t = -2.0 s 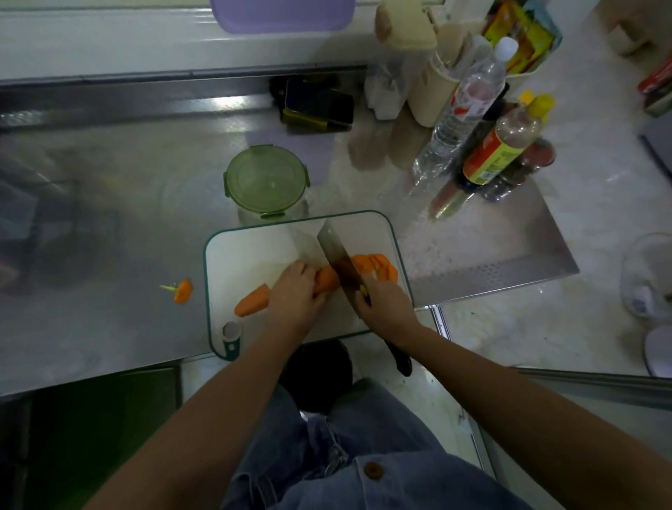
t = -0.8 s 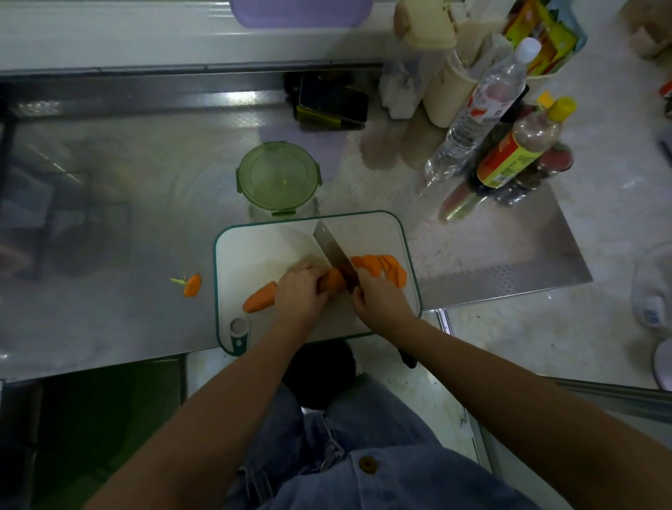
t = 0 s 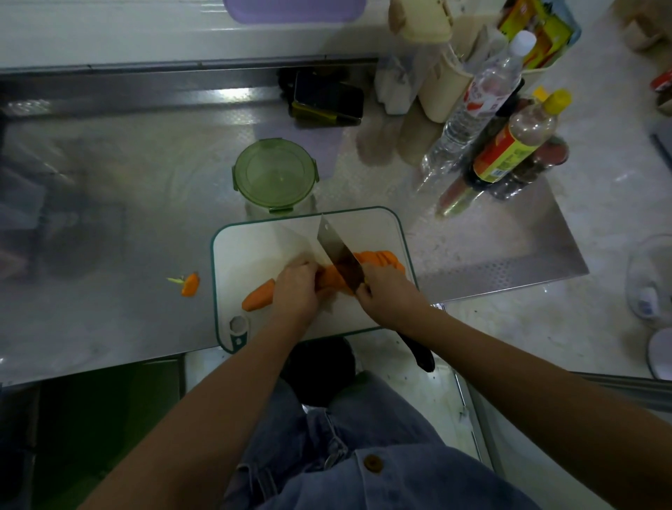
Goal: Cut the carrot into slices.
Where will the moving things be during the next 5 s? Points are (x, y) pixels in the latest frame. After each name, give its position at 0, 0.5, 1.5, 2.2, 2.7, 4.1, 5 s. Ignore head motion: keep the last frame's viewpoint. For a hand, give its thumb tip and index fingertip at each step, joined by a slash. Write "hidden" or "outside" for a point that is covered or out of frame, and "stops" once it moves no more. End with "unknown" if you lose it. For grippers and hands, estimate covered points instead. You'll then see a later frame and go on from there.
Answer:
kitchen cleaver with dark handle: (345, 262) (337, 260) (344, 258) (332, 256) (337, 253) (338, 258) (333, 248)
right hand: (360, 281)/(356, 267) (351, 285)/(351, 272) (359, 278)/(357, 259) (346, 282)/(347, 275) (352, 274)/(352, 269) (352, 278)/(351, 272) (348, 271)/(350, 269)

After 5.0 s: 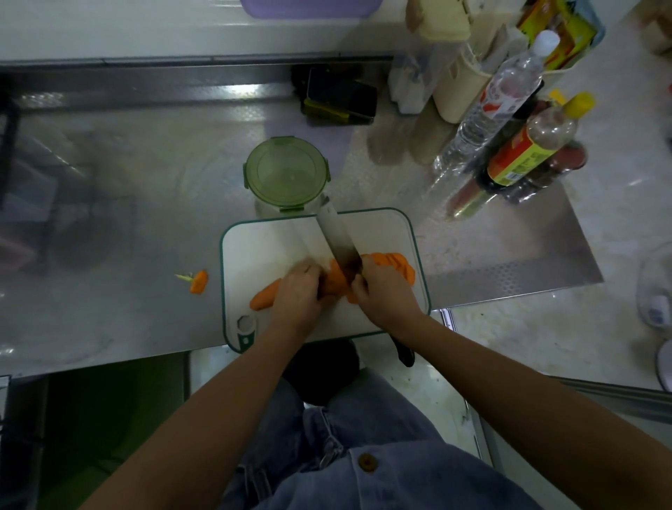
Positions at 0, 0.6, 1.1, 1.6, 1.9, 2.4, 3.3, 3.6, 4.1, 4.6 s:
kitchen cleaver with dark handle: (343, 249) (336, 260) (340, 250) (337, 259) (333, 260) (340, 259) (339, 263) (336, 266) stops
left hand: (332, 293)/(321, 278) (330, 291)/(322, 279) (333, 290)/(321, 278) (325, 288)/(320, 280) (328, 290)/(322, 278) (334, 293)/(320, 282) (331, 294)/(320, 283) (330, 291)/(320, 284) (314, 299)/(312, 288) (315, 288)/(314, 292)
right hand: (358, 274)/(360, 272) (351, 285)/(351, 276) (354, 275)/(357, 276) (352, 285)/(352, 277) (347, 285)/(347, 268) (356, 282)/(357, 280) (353, 286)/(351, 269) (351, 287)/(352, 278) (346, 282)/(350, 275) (346, 284)/(348, 280)

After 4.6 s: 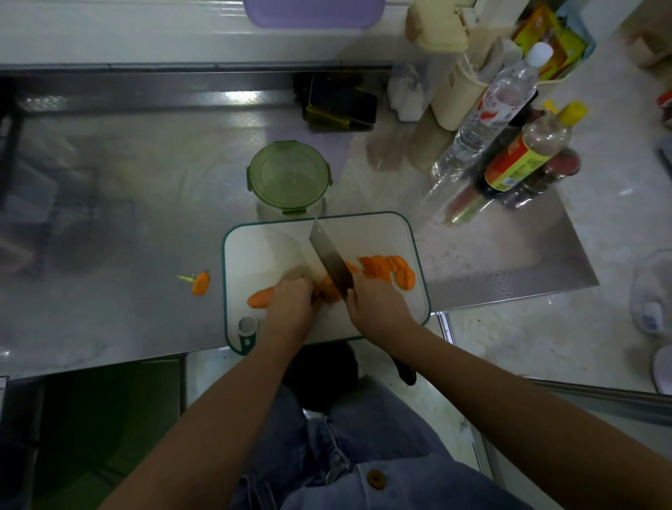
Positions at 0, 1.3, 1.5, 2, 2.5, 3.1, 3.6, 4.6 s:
right hand: (348, 285)/(350, 281) (349, 287)/(346, 264) (345, 293)/(340, 264) (350, 279)/(350, 266) (348, 287)/(346, 265) stops

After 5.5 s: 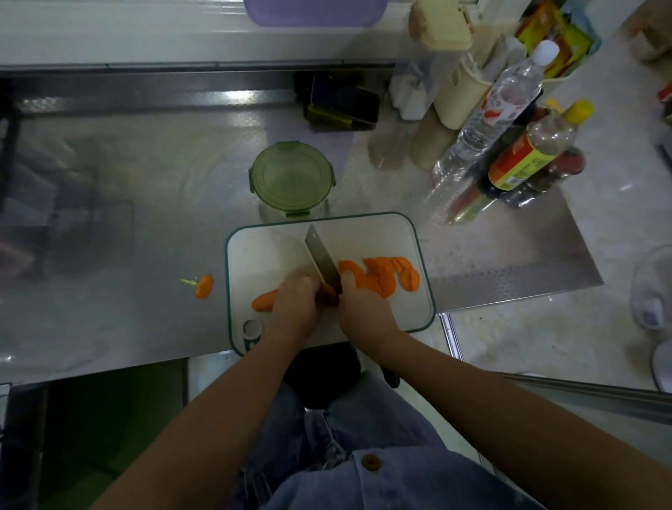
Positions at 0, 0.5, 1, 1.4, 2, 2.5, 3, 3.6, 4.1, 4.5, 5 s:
kitchen cleaver with dark handle: (328, 268) (331, 266) (297, 264) (301, 268) (327, 272) (322, 273) (322, 273) (324, 267) (317, 272) (321, 265) (312, 272)
thick carrot piece with stem end: (326, 293) (325, 295) (227, 267) (222, 275) (216, 288) stops
tapered carrot tip piece: (267, 302) (267, 302) (267, 302) (267, 302) (307, 296) (307, 296) (308, 295) (307, 296) (306, 297) stops
left hand: (320, 290)/(323, 291) (322, 290)/(333, 291) (224, 275)/(217, 279) (257, 302)/(242, 283) (315, 299)/(302, 290) stops
right hand: (345, 298)/(342, 270) (344, 284)/(348, 256) (307, 278)/(317, 267) (314, 281)/(322, 273) (341, 287)/(342, 265) (337, 287)/(338, 273) (339, 289)/(338, 275) (337, 288)/(342, 268) (333, 292)/(333, 282) (332, 287)/(338, 276) (329, 292)/(330, 281)

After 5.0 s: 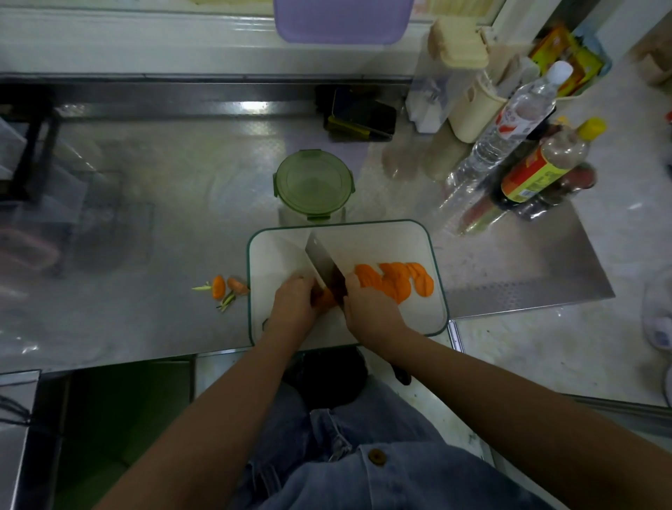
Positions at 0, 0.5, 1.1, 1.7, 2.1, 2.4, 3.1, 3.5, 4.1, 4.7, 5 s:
kitchen cleaver with dark handle: (331, 274) (335, 273) (322, 274) (328, 280) (325, 280) (321, 278) (325, 279) (322, 275) (320, 279) (320, 277) (317, 282)
left hand: (333, 296)/(317, 294) (324, 300)/(313, 301) (327, 298)/(312, 299) (321, 300)/(311, 300) (322, 304)/(309, 305) (320, 302)/(308, 306) (315, 304)/(308, 305) (319, 306)/(308, 313) (319, 304)/(310, 307) (315, 308)/(304, 309) (318, 307)/(306, 313)
right hand: (347, 294)/(348, 284) (347, 289)/(353, 282) (343, 298)/(342, 292) (346, 298)/(345, 288) (339, 301)/(343, 290) (342, 301)/(340, 289) (341, 296)/(341, 286) (338, 298)/(340, 291) (339, 299)/(337, 288) (334, 294)/(339, 286) (337, 301)/(333, 289)

